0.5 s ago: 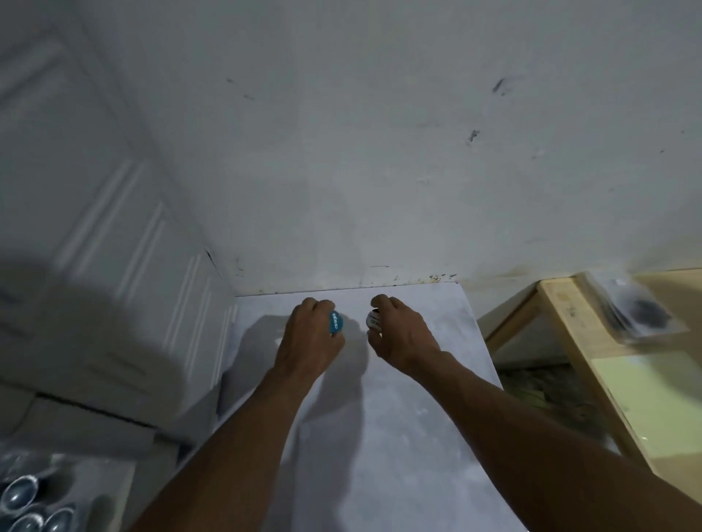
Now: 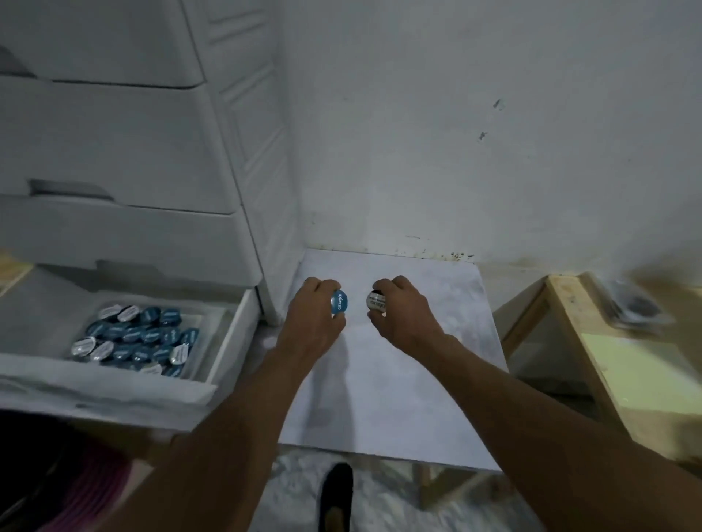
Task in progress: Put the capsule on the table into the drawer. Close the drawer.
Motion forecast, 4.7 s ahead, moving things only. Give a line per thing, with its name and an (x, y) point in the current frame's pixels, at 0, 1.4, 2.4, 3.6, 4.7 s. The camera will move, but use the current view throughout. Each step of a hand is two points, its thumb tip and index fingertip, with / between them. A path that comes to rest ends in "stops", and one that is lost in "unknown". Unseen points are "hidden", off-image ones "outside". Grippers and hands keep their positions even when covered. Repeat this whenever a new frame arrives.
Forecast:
blue-lidded capsule: (339, 302) (129, 309) (167, 314) (165, 312) (82, 334)
white-lidded capsule: (376, 301) (175, 310) (186, 312) (184, 316) (95, 336)
white plastic drawer: (110, 367) (110, 367) (110, 367) (110, 367) (131, 359)
left hand: (342, 314)/(337, 285) (141, 324)/(149, 297) (171, 324)/(185, 303) (168, 316)/(175, 307) (0, 394)/(8, 368)
right hand: (371, 309)/(375, 288) (176, 322)/(186, 299) (193, 321)/(199, 308) (193, 319)/(205, 310) (85, 396)/(94, 380)

